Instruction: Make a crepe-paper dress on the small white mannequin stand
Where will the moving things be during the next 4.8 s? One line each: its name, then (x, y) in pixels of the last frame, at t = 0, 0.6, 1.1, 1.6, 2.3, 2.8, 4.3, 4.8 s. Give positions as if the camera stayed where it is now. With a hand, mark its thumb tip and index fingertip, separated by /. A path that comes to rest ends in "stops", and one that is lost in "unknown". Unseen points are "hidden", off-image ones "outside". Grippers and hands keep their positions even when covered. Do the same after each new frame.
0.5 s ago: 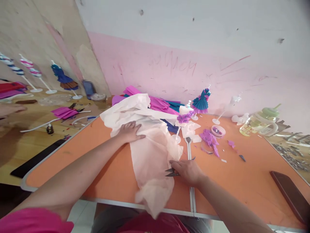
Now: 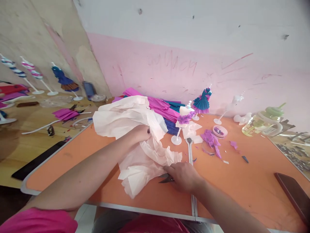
thread snips: (168, 178) (164, 183) (179, 179) (175, 161) (170, 149) (168, 150) (176, 175) (178, 179)
large cream crepe paper sheet: (143, 141) (151, 144) (151, 141) (152, 134) (143, 137) (141, 135) (144, 136) (144, 136)
left hand: (151, 133)/(148, 132) (166, 123)/(163, 116) unknown
right hand: (173, 180)/(166, 171) (165, 187)/(164, 177) (179, 187)/(177, 178) (174, 163)/(173, 155) (174, 149)/(170, 145) (166, 158)/(168, 148) (173, 160)/(169, 173) (175, 164)/(171, 176)

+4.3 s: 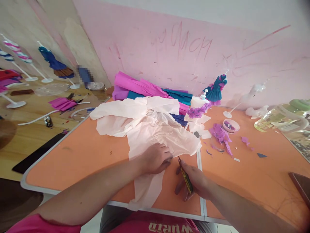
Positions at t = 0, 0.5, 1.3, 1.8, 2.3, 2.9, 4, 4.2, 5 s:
thread snips: (186, 176) (187, 180) (191, 181) (191, 185) (190, 186) (187, 196) (187, 187) stops
left hand: (170, 162)/(169, 160) (173, 164)/(169, 161) (168, 163)/(171, 163) (172, 173)/(176, 162) (173, 165)/(176, 165) (173, 170)/(177, 172) (175, 169)/(177, 169) (175, 171)/(177, 171) (174, 172)/(176, 173)
right hand: (181, 160)/(177, 173) (184, 164)/(179, 177) (189, 165)/(183, 177) (189, 169)/(183, 182) (187, 171)/(180, 182) (187, 177)/(177, 188) (184, 167)/(180, 182) (185, 166)/(178, 180) (184, 168)/(181, 184)

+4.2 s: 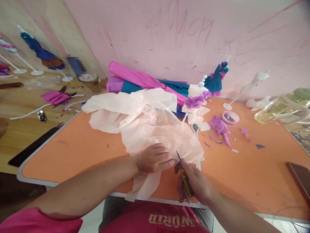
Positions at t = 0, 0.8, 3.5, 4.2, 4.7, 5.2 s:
thread snips: (185, 176) (186, 178) (172, 148) (171, 145) (170, 143) hidden
left hand: (172, 162)/(174, 162) (171, 163)/(173, 164) (168, 178)/(173, 177) (169, 183)/(171, 182) (167, 186)/(170, 186) (166, 189)/(167, 189)
right hand: (182, 157)/(176, 171) (181, 159)/(178, 175) (174, 143)/(167, 155) unknown

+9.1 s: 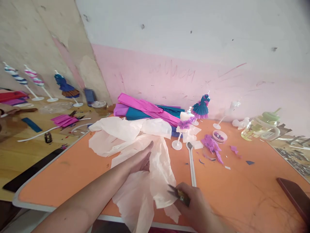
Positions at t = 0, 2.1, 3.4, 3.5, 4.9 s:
left hand: (155, 143)/(159, 158) (160, 152)/(159, 156) (161, 152)/(159, 156) (161, 152)/(159, 155) (163, 156)/(164, 156)

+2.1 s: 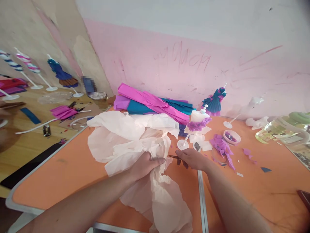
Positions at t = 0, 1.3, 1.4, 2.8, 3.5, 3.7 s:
thread snips: (177, 157) (176, 157) (175, 157) (170, 159) stops
left hand: (165, 158)/(164, 161) (166, 159)/(164, 162) (167, 159)/(164, 162) (169, 165)/(169, 163) stops
right hand: (176, 149)/(179, 165) (175, 151)/(177, 165) (175, 151)/(176, 166) (169, 156)/(173, 167) (172, 157)/(176, 168) (170, 157)/(176, 168)

